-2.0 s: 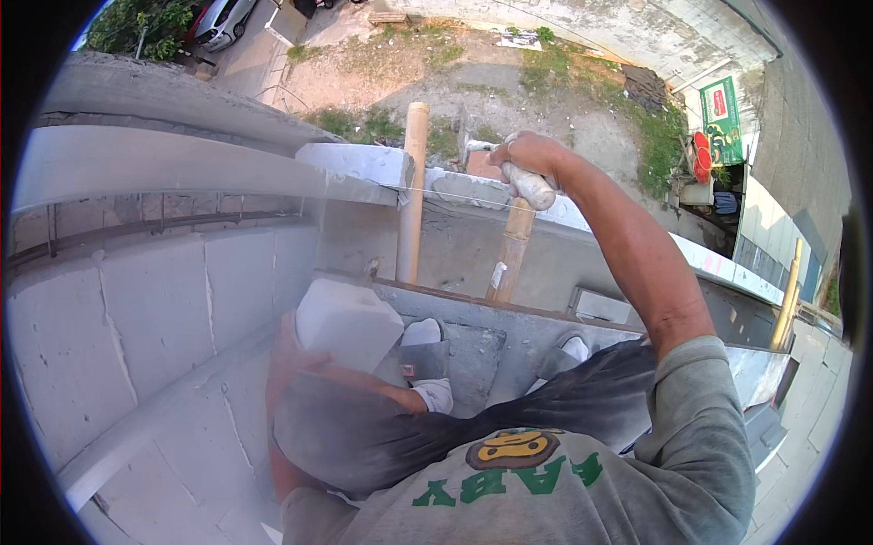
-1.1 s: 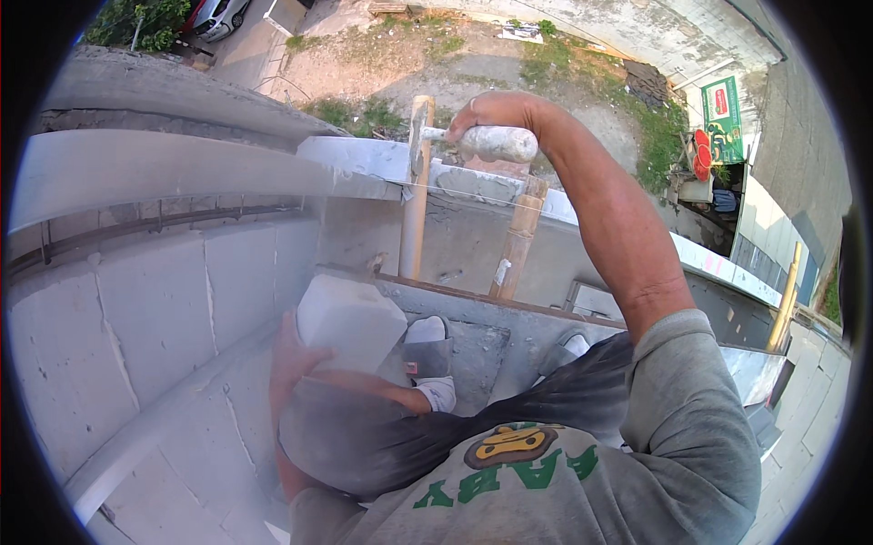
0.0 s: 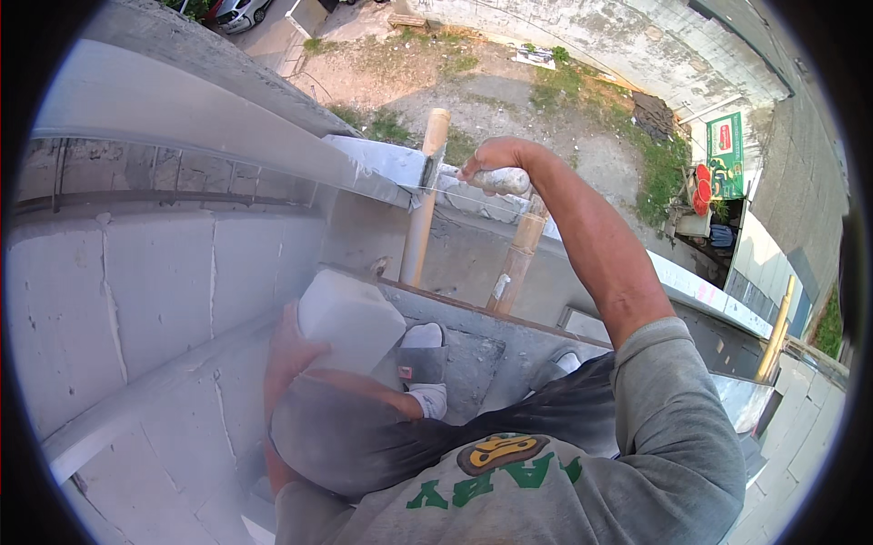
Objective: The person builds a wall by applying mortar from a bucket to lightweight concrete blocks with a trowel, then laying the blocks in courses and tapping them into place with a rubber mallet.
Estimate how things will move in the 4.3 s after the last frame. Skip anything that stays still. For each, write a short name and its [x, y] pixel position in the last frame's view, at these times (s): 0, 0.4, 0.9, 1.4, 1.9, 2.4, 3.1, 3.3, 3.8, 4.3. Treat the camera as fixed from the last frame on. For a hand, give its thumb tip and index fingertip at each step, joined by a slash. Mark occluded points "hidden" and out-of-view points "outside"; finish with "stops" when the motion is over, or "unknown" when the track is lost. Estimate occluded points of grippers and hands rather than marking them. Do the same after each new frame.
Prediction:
mortar-covered trowel: [457, 173] [456, 169] [457, 183] [455, 164] [454, 149] [468, 179] [456, 176] [473, 157] [712, 313] [704, 446]
white lightweight concrete block: [351, 320] [349, 322] [348, 319] [347, 322] [346, 320] [350, 321] [349, 323] [348, 323] [360, 320] [435, 286]
left hand: [330, 349]/[300, 305] [331, 348]/[301, 304] [329, 348]/[298, 304] [328, 347]/[299, 307] [324, 347]/[298, 308] [326, 347]/[299, 309] [327, 348]/[299, 310] [327, 350]/[300, 311] [332, 349]/[310, 291] [393, 315]/[407, 236]
right hand: [459, 176]/[465, 182] [462, 173]/[472, 176] [470, 196]/[481, 185] [465, 167]/[466, 172] [472, 171]/[463, 161] [487, 187]/[495, 185] [470, 186]/[479, 179] [483, 169]/[493, 162] [717, 346]/[725, 325] [699, 487]/[707, 470]

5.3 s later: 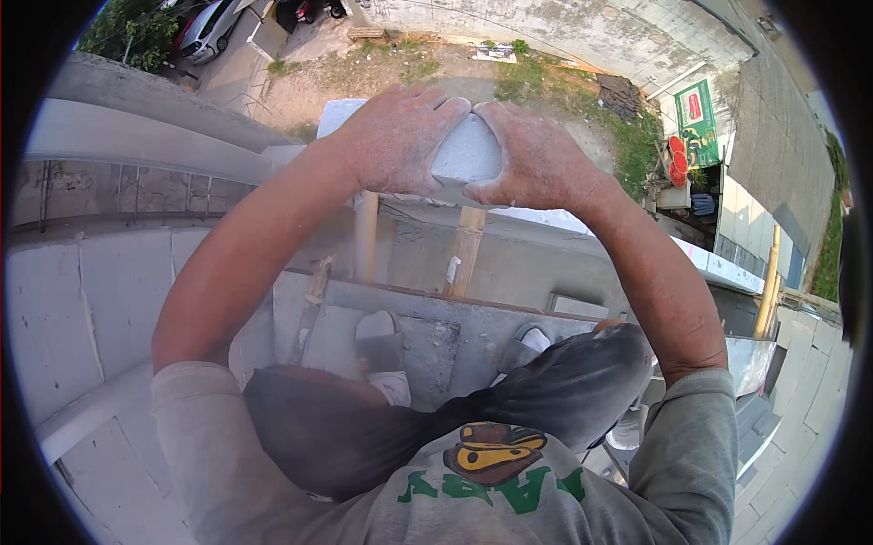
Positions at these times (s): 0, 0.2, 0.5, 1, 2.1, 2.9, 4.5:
white lightweight concrete block: [430, 143] [422, 119] [412, 142] [414, 166] [413, 175] stops
left hand: [437, 180]/[457, 108] [414, 146]/[427, 84] [380, 165]/[385, 116] [383, 187]/[385, 145] [375, 166]/[368, 149] [373, 164]/[368, 147] [368, 163]/[364, 148]
right hand: [481, 190]/[485, 115] [471, 155]/[483, 97] [453, 170]/[456, 119] [448, 191]/[451, 143] [445, 181]/[457, 153] [445, 180]/[457, 165] [440, 180]/[454, 163]

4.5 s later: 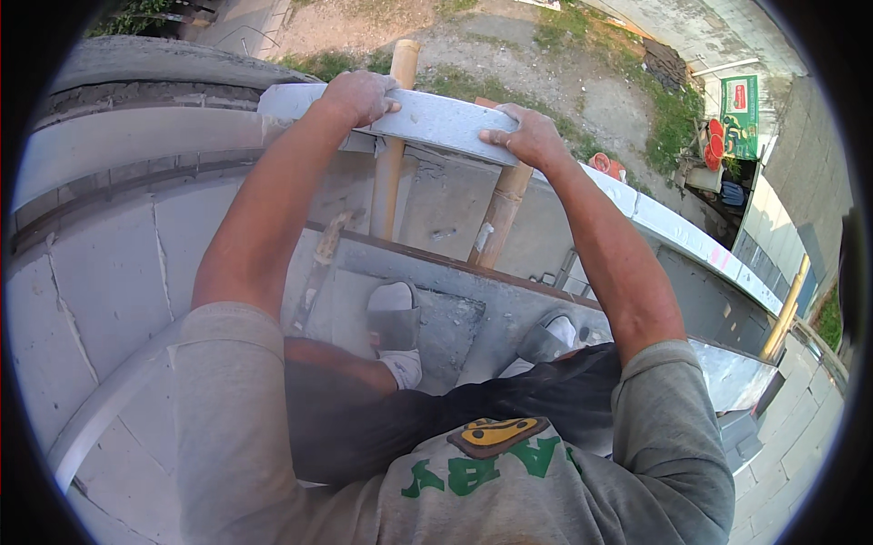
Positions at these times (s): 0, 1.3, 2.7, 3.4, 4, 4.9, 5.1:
white lightweight concrete block: [446, 127] [468, 126] [457, 121] [459, 122] [438, 120] stops
green-handled mallet: hidden [608, 351] [565, 240] [454, 163] [469, 160] [400, 119] [409, 123]
left hand: [394, 108]/[389, 88] [380, 105]/[383, 85] [385, 114]/[394, 101] [393, 113]/[400, 101] [413, 141]/[392, 139] [380, 112]/[390, 129] [382, 112]/[392, 128]
right hand: [481, 137]/[499, 117] [579, 118]/[600, 103] [536, 232]/[552, 221] [440, 173]/[461, 157] [452, 151]/[473, 137] [398, 118]/[418, 120] [406, 123]/[425, 123]

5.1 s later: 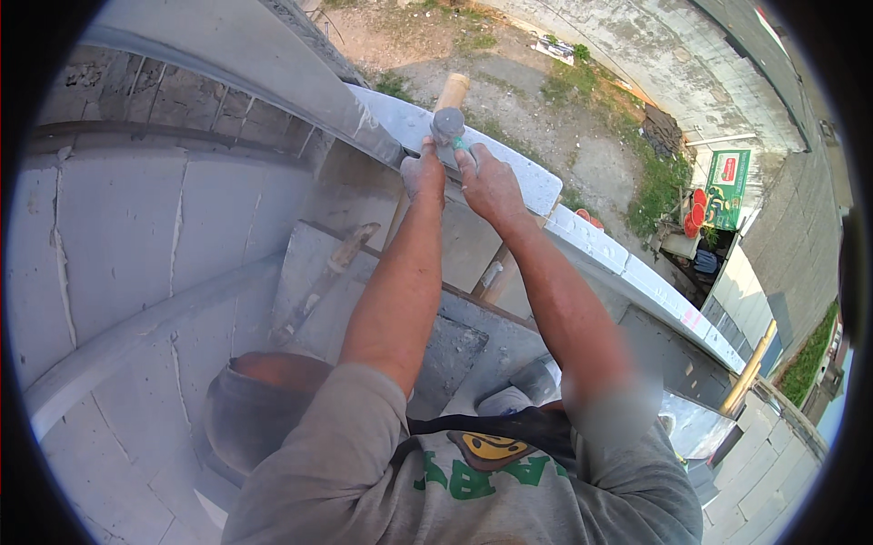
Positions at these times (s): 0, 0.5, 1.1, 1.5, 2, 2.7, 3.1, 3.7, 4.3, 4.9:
green-handled mallet: [468, 158] [480, 152] [466, 158] [480, 163] [506, 167] [525, 173] [521, 173] [526, 172] [559, 230] [534, 307]
left hand: [427, 138]/[427, 155] [412, 161]/[421, 163] [423, 141]/[423, 159] [421, 140]/[419, 159] [427, 141]/[416, 157] [422, 139]/[414, 154] [427, 145]/[418, 156] [435, 141]/[429, 149] [435, 141]/[427, 157] [426, 137]/[426, 152]
right hand: [458, 156]/[470, 160] [470, 146]/[479, 152] [458, 154]/[471, 158] [472, 159]/[484, 162] [500, 165]/[509, 169] [517, 174]/[526, 177] [509, 172]/[519, 174] [514, 170]/[523, 174] [552, 177]/[545, 184] [558, 262]/[537, 267]

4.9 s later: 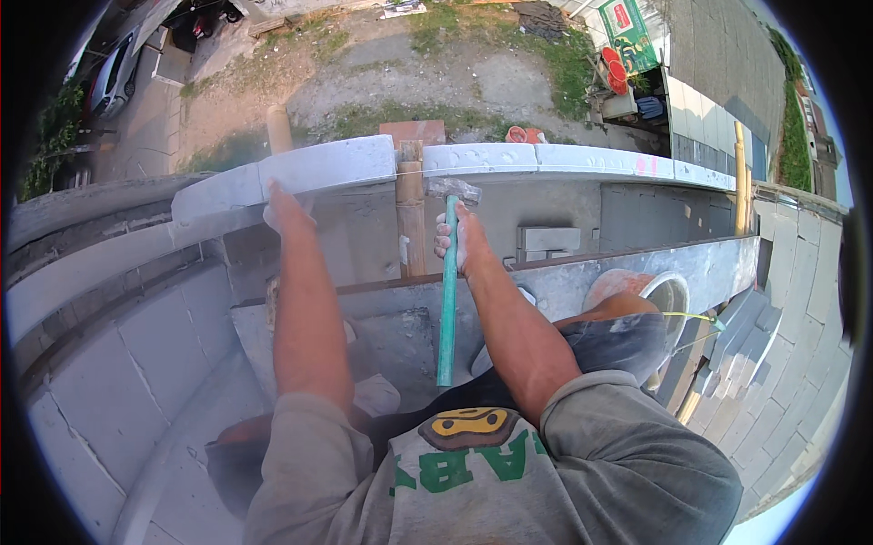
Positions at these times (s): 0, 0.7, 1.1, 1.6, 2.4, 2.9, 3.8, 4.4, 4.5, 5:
green-handled mallet: [450, 259] [436, 226] [438, 220] [438, 220] [451, 248] [453, 251] [458, 258] [456, 261] [459, 259] [431, 265]
right hand: [457, 201]/[439, 219] [439, 164]/[423, 183] [436, 162]/[422, 183] [440, 163]/[423, 182] [450, 188]/[437, 210] [449, 195]/[439, 217] [450, 205]/[444, 227] [447, 212]/[442, 233] [448, 212]/[443, 232] [403, 216]/[405, 239]

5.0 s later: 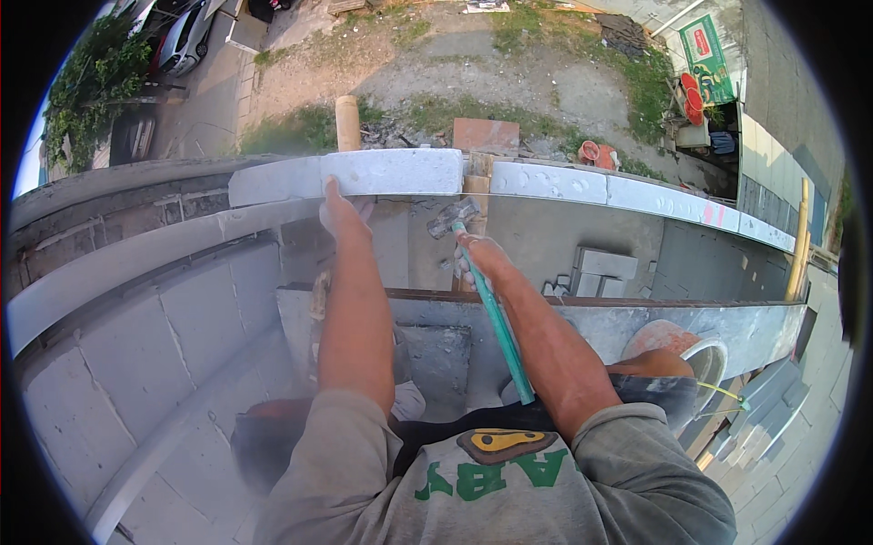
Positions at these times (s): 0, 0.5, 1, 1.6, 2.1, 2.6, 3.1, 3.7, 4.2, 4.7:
green-handled mallet: [480, 283] [471, 283] [475, 282] [475, 284] [473, 293] [475, 320] [502, 359] [516, 366] [510, 362] [510, 359]
left hand: [329, 178]/[342, 186] [329, 178]/[341, 187] [330, 174]/[343, 184] [330, 175]/[343, 184] [329, 179]/[343, 189] [416, 178]/[428, 200] [477, 175]/[488, 173] [493, 192]/[502, 194] [477, 203]/[480, 206] [449, 208]/[455, 212]
right hand: [460, 230]/[459, 253] [437, 234]/[444, 255] [444, 237]/[449, 258] [442, 239]/[448, 256] [437, 249]/[444, 263] [448, 281]/[457, 284] [487, 343]/[487, 332] [491, 342]/[492, 331] [484, 338]/[487, 330] [484, 337]/[488, 327]

